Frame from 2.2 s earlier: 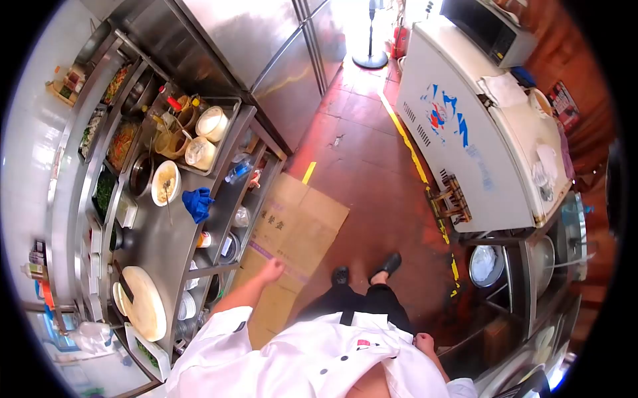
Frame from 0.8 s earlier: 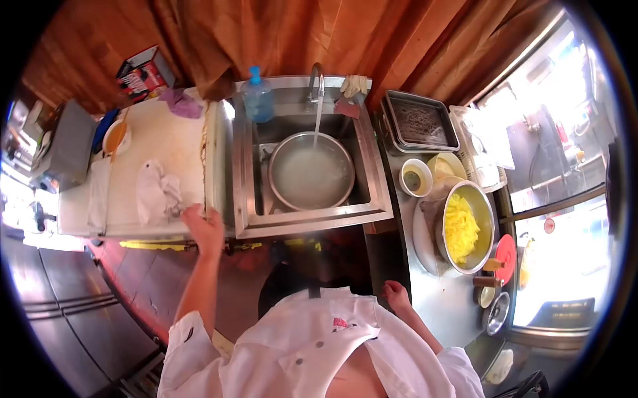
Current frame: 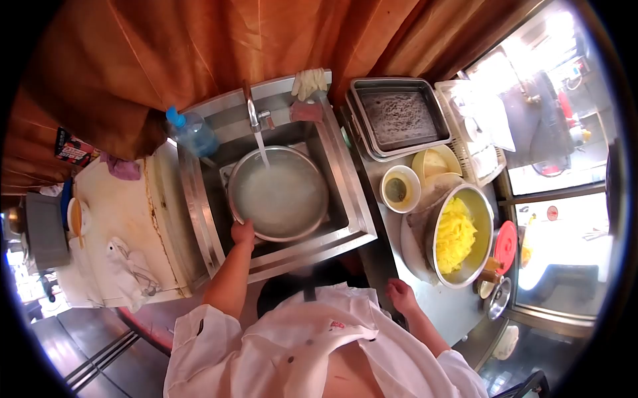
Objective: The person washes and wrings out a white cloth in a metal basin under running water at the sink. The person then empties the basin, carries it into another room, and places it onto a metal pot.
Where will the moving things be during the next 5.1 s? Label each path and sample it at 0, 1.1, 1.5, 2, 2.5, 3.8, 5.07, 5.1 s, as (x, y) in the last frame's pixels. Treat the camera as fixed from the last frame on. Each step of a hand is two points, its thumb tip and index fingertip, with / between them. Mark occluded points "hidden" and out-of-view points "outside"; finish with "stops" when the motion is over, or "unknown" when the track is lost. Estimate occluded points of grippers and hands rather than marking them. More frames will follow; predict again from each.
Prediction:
round metal basin: (278, 194) (283, 192) (278, 172) (271, 178) (253, 193) (282, 190) (274, 195) (274, 195)
left hand: (249, 218)/(247, 218) (254, 190)/(248, 190) (262, 194)/(263, 192) (242, 206)/(240, 206) (214, 207)/(214, 203) (249, 218)/(246, 214) (132, 291)/(116, 290) (133, 291)/(117, 290)
right hand: (390, 287)/(390, 282) (380, 264)/(378, 261) (378, 268)/(376, 265) (369, 261)/(366, 257) (363, 259)/(361, 254) (366, 244)/(363, 241) (258, 174)/(257, 176) (257, 171)/(257, 173)

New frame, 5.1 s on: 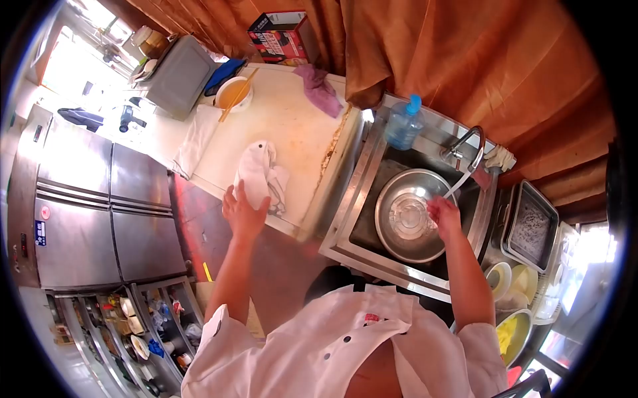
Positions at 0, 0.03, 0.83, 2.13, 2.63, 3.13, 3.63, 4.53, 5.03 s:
white cloth with dark buttons: (260, 176) (259, 176) (173, 137) (428, 218) (459, 242) stops
small plain white cloth: hidden hidden (231, 192) (272, 178) (413, 207) (446, 219) (448, 233) (449, 215) (454, 221)
left hand: (259, 198)/(243, 184) (258, 197)/(241, 184) (35, 200)/(35, 136) (280, 193)/(269, 174) (419, 214)/(412, 201) (440, 229)/(436, 219) (431, 236)/(442, 212) (407, 213)/(416, 205) (382, 178)/(388, 174)
right hand: (438, 197)/(433, 198) (438, 195)/(434, 195) (423, 206)/(419, 203) (432, 245)/(429, 246) (443, 228)/(431, 223) (461, 233)/(458, 227) (456, 232)/(459, 227) (488, 211)/(473, 214) (505, 232)/(496, 231)

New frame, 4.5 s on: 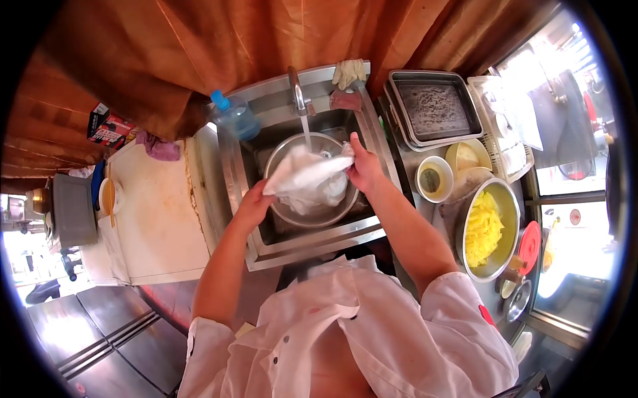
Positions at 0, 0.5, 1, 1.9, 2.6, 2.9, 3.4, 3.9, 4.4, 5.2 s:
small plain white cloth: (304, 172) (301, 178) (283, 182) (313, 197) (310, 200) (317, 185) (325, 180) stops
left hand: (274, 196)/(279, 181) (227, 186)/(234, 177) (258, 175)/(260, 152) (293, 183)/(306, 181) (280, 188)/(277, 190) (298, 165)/(293, 165) (308, 139)/(315, 145) (324, 149)/(324, 145) (306, 145)/(312, 143) (321, 160)/(318, 154)
right hand: (355, 133)/(344, 146) (396, 135)/(386, 141) (360, 160)/(358, 157) (318, 172)/(312, 173) (348, 173)/(354, 169) (329, 155)/(334, 154) (297, 148)/(302, 147) (331, 140)/(319, 143) (295, 135)/(290, 137) (321, 142)/(309, 155)

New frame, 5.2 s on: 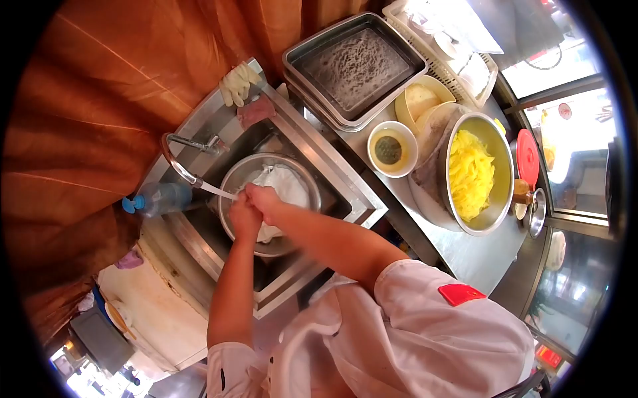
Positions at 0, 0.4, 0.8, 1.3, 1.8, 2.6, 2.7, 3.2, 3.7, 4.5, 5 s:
left hand: (257, 197)/(252, 190) (252, 207)/(252, 204) (253, 202)/(255, 201) (271, 187)/(270, 187) (285, 193)/(271, 189) (280, 198)/(263, 187) (287, 193)/(270, 184) (299, 189)/(285, 181) (289, 177)/(274, 166) (277, 208)/(262, 189) (271, 210)/(256, 197)
right hand: (246, 180)/(244, 198) (329, 216)/(327, 206) (352, 217)/(341, 205) (351, 214)/(347, 203) stops

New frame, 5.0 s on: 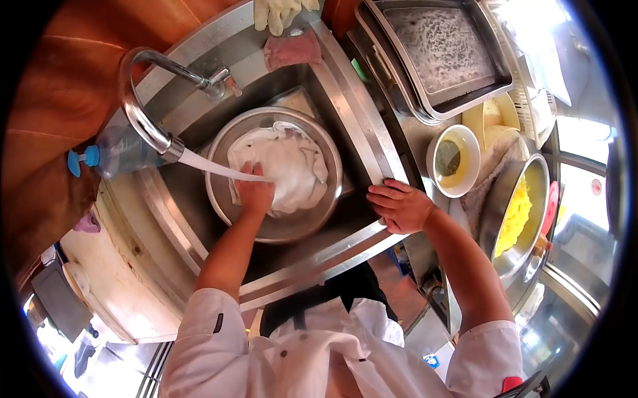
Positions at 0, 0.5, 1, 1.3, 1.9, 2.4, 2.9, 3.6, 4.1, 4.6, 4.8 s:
left hand: (273, 183)/(258, 162) (261, 189)/(250, 182) (285, 225)/(279, 220) (270, 274)/(262, 266) (282, 306)/(271, 290) (267, 327)/(260, 314) (301, 309)/(292, 298) (270, 285)/(271, 267) (198, 354)/(241, 314) (222, 316)/(263, 277) (210, 326)/(246, 283)
right hand: (387, 218)/(382, 207) (388, 218)/(384, 211) (392, 223)/(385, 214) (382, 228)/(373, 218) (337, 286)/(328, 278) (327, 340)/(318, 331) (368, 258)/(363, 246) (358, 270)/(353, 256) (359, 331)/(281, 314) (247, 294)/(255, 232) (228, 314)/(236, 249)

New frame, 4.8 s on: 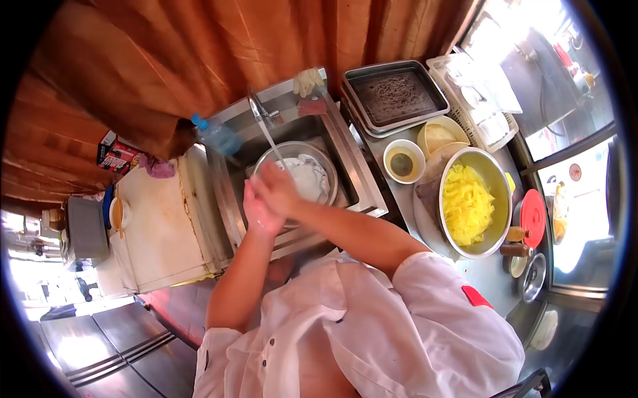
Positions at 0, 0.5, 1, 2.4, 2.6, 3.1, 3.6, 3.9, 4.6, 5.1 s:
small plain white cloth: (304, 188) (304, 188) (304, 188) (294, 193) (288, 195) (281, 189) (289, 193) (280, 191) (285, 194) (275, 192)
left hand: (245, 181)/(270, 167) (265, 185)/(286, 178) (273, 213)/(273, 213) (275, 196)/(273, 198) (279, 193)/(284, 204) (273, 190)/(285, 190) (275, 192)/(279, 203) (273, 183)/(285, 186) (272, 186)/(280, 190) (268, 189)/(279, 188)
right hand: (256, 179)/(269, 162) (284, 172)/(287, 176) (314, 212)/(322, 211) (306, 173)/(311, 172) (298, 179)/(303, 176) (266, 189)/(269, 195) (308, 172)/(314, 175) (262, 194)/(266, 199) (297, 175)/(298, 184) (257, 197)/(263, 203)

